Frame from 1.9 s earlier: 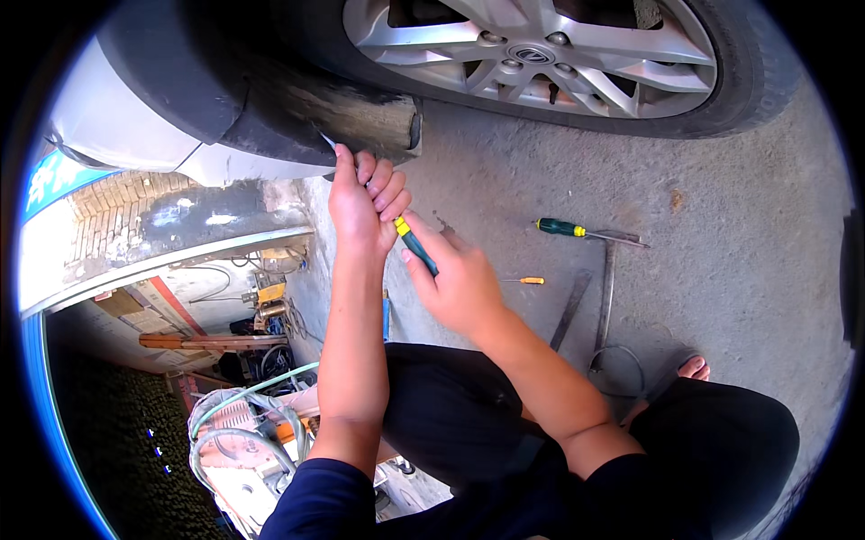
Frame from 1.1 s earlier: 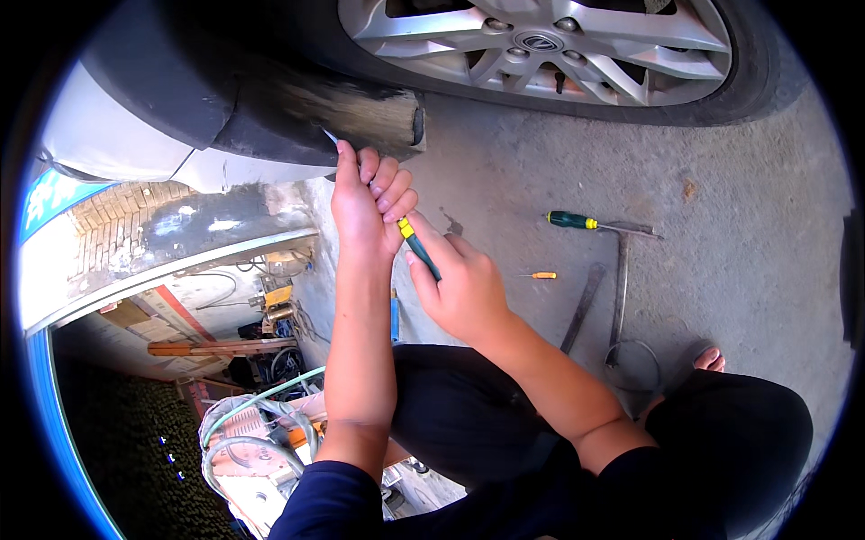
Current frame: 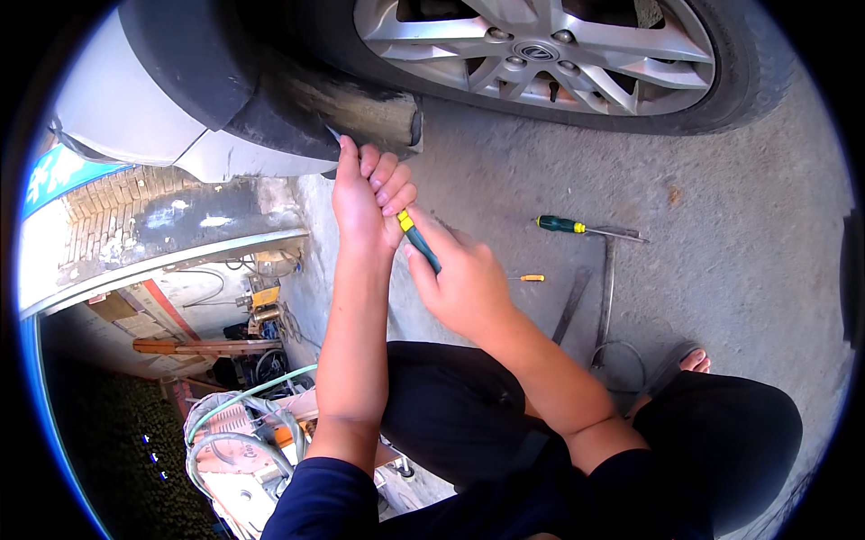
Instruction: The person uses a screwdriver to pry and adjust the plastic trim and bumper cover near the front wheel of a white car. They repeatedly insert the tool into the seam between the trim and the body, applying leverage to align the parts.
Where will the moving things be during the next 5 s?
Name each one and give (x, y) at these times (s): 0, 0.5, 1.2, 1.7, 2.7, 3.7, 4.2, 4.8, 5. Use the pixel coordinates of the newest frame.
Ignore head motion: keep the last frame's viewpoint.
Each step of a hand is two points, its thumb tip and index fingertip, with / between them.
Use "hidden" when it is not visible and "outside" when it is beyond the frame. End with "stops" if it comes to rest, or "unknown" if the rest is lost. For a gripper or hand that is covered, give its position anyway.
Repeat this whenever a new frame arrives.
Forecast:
large green and yellow flathead screwdriver: (404, 220) (398, 225) (408, 215) (404, 215) (421, 209) (403, 217) (405, 224) (379, 229) (385, 212)
left hand: (343, 138)/(364, 174) (340, 138)/(360, 175) (346, 132)/(370, 166) (343, 130)/(364, 163) (353, 139)/(377, 168) (359, 131)/(371, 164) (355, 145)/(374, 174) (349, 137)/(366, 166) (370, 126)/(378, 161)
right hand: (411, 254)/(413, 206) (401, 256)/(403, 209) (418, 246)/(417, 204) (412, 249)/(411, 203) (427, 239)/(425, 193) (402, 238)/(395, 209) (403, 250)/(410, 207) (375, 242)/(367, 221) (376, 233)/(369, 205)

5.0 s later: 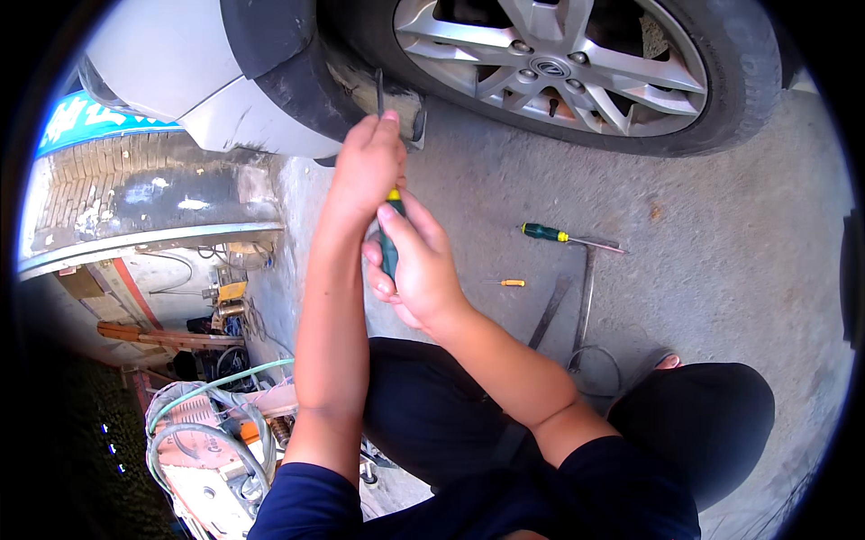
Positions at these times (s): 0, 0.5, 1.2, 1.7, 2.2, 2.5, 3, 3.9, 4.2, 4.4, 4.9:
large green and yellow flathead screwdriver: (392, 196) (403, 206) (348, 200) (386, 205) (353, 197) (369, 202) (376, 218) (384, 224) (397, 269) (406, 249) (380, 213)
left hand: (388, 111)/(391, 145) (377, 139)/(394, 165) (358, 175)/(353, 198) (384, 168)/(387, 189) (360, 166)/(353, 189) (373, 171)/(368, 193) (363, 161)/(376, 190) (362, 144)/(377, 182) (391, 216)/(403, 250) (395, 196)/(410, 230) (361, 167)/(386, 197)
right hand: (384, 213)/(375, 188) (400, 230)/(404, 192) (329, 243)/(358, 197) (383, 242)/(392, 196) (335, 240)/(363, 188) (357, 240)/(379, 187) (367, 243)/(377, 204) (417, 308)/(457, 250) (394, 328)/(414, 277) (407, 291)/(429, 243) (384, 249)/(410, 200)

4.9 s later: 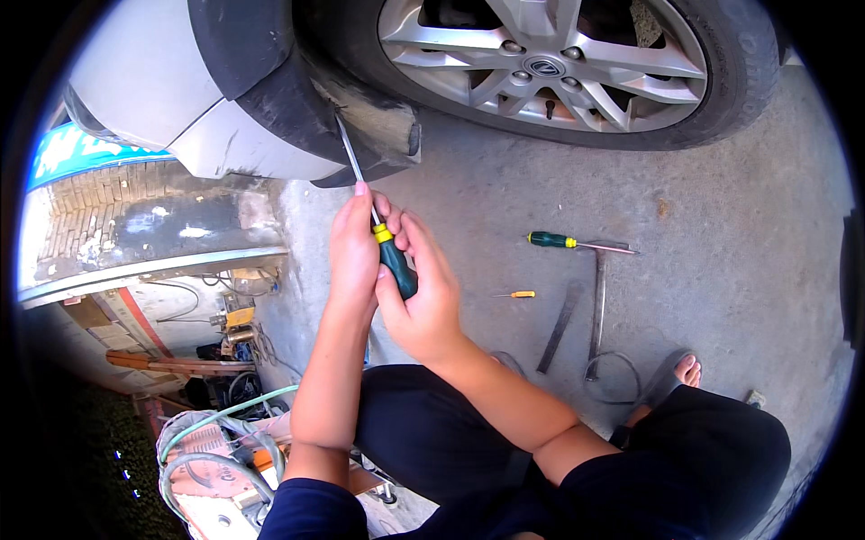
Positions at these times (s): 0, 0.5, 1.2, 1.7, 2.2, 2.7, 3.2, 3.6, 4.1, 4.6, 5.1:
large green and yellow flathead screwdriver: (381, 232) (391, 247) (410, 230) (453, 186) (456, 166) (458, 165) (455, 127) (459, 84) (461, 131) (453, 204) (402, 256)
left hand: (358, 185)/(387, 214) (371, 207)/(402, 240) (402, 202)/(426, 230) (396, 134)/(413, 153) (390, 115)/(404, 138) (394, 113)/(406, 137) (380, 98)/(399, 113) (379, 85)/(403, 83) (391, 110)/(415, 115) (403, 149)/(426, 169) (402, 225)/(407, 250)
right hand: (388, 269)/(412, 216) (489, 373)/(506, 325) (430, 265)/(437, 228) (469, 215)/(480, 189) (473, 197)/(483, 166) (475, 196)/(486, 163) (477, 152)/(495, 123) (460, 78)/(503, 79) (472, 153)/(488, 129) (472, 182)/(471, 181) (348, 104)/(350, 93)

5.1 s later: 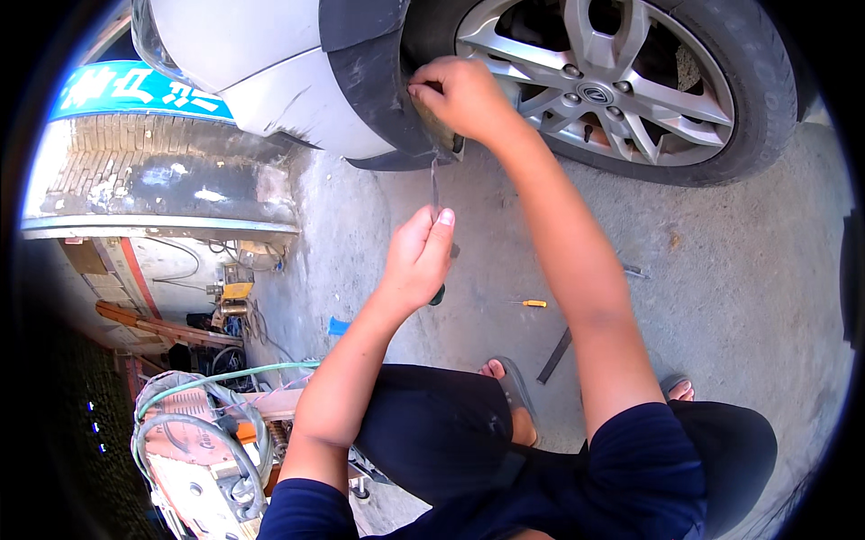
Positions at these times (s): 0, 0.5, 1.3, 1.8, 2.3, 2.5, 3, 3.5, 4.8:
large green and yellow flathead screwdriver: (438, 243) (447, 270) (504, 326) (504, 326) (504, 326) (504, 326) (504, 326) (504, 326) (464, 305)
smaller green and yellow screwdriver: (592, 257) (592, 257) hidden hidden hidden hidden (585, 205) (541, 220) (558, 302)
left hand: (445, 213)/(445, 237) (435, 200)/(441, 227) (407, 182)/(401, 168) (396, 166)/(372, 127) (402, 164)/(381, 123) (400, 180)/(382, 147) (486, 266)/(475, 253) (473, 285)/(476, 270) (478, 322)/(478, 308)
right hand: (412, 91)/(414, 82) (497, 202)/(506, 190) (489, 192)/(486, 158) (416, 51)/(422, 24) (434, 34)/(433, 22) (459, 63)/(461, 44) (596, 208)/(596, 195) (545, 228)/(545, 219) (513, 306)/(510, 292)

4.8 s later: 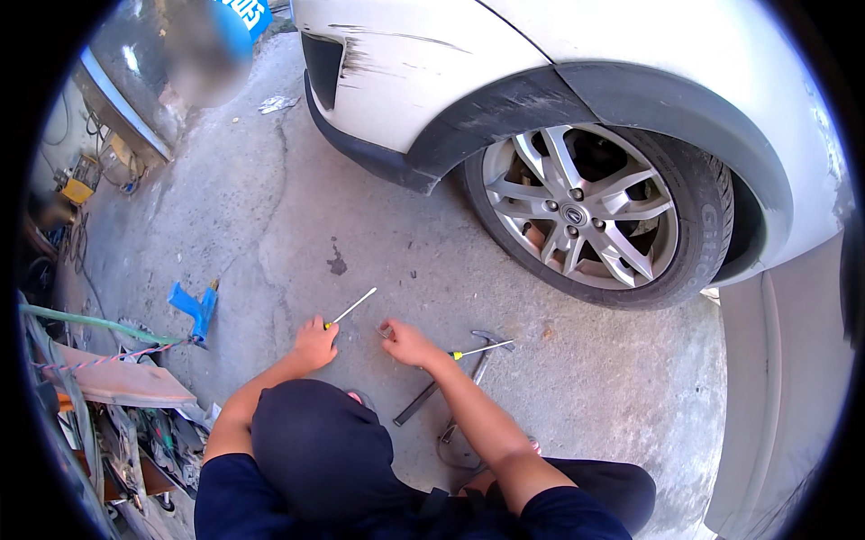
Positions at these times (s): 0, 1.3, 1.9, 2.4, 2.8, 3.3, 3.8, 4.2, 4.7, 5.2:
large green and yellow flathead screwdriver: (328, 325) (555, 256) (601, 264) (703, 173) (739, 187) (714, 234) (617, 327) (728, 347) (643, 334) (654, 370)
dark gray plastic wheel arch trim: (703, 108) (703, 108) (703, 108) (703, 108) (703, 108) (703, 108) (709, 133) (698, 152) (688, 203) (686, 233)
left hand: (332, 346)/(335, 332) (566, 250)/(564, 255) (538, 184)/(542, 142) (545, 140)/(525, 66) (551, 127)/(534, 77) (552, 128)/(535, 77) (568, 108)/(587, 53) (570, 132)/(577, 86) (584, 188)/(594, 112) (581, 204)/(592, 114)
right hand: (384, 344)/(382, 329) (526, 292)/(562, 265) (565, 334)/(613, 334) (814, 179)/(791, 186) (796, 211)/(820, 187) (749, 306)/(763, 295) (557, 448)/(596, 448) (818, 411)/(793, 397) (627, 302)/(645, 318) (641, 327)/(665, 326)

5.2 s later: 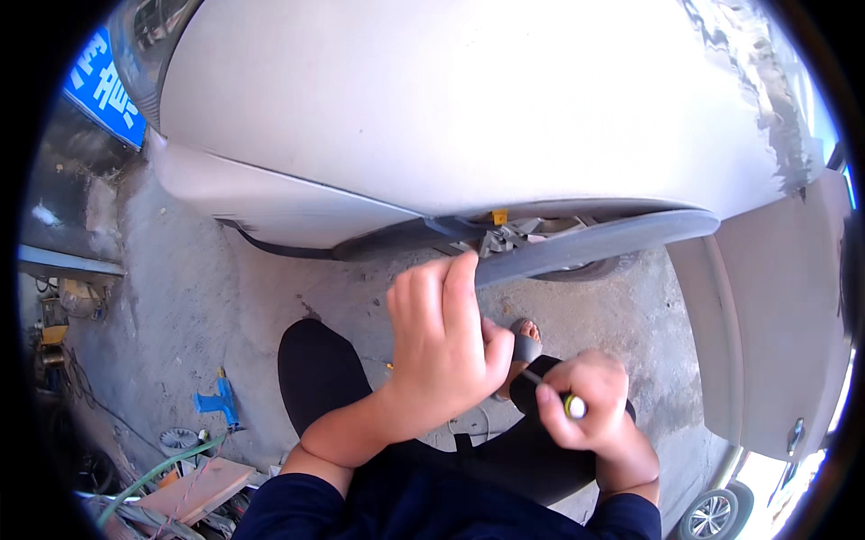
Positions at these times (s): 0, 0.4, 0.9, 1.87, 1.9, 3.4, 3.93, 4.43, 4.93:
large green and yellow flathead screwdriver: (564, 400) (568, 392) (544, 406) (529, 394) (529, 394) (547, 207) (541, 219) stops
dark gray plastic wheel arch trim: (601, 242) (595, 248) (595, 238) (595, 239) (596, 239) (577, 244) (570, 261) (545, 272) (614, 251)
left hand: (476, 323)/(470, 255) (475, 338)/(468, 263) (475, 329)/(472, 259) (486, 326)/(474, 254) (486, 326)/(474, 255) (463, 332)/(471, 258) (458, 333)/(467, 258) (472, 343)/(472, 263) (465, 351)/(469, 266)
right hand: (536, 396)/(551, 399) (549, 387)/(563, 384) (549, 400)/(562, 396) (529, 404)/(547, 386) (530, 406)/(547, 389) (619, 100)/(620, 151) (632, 149)/(634, 182) (670, 189)/(660, 201) (671, 218)/(674, 222)

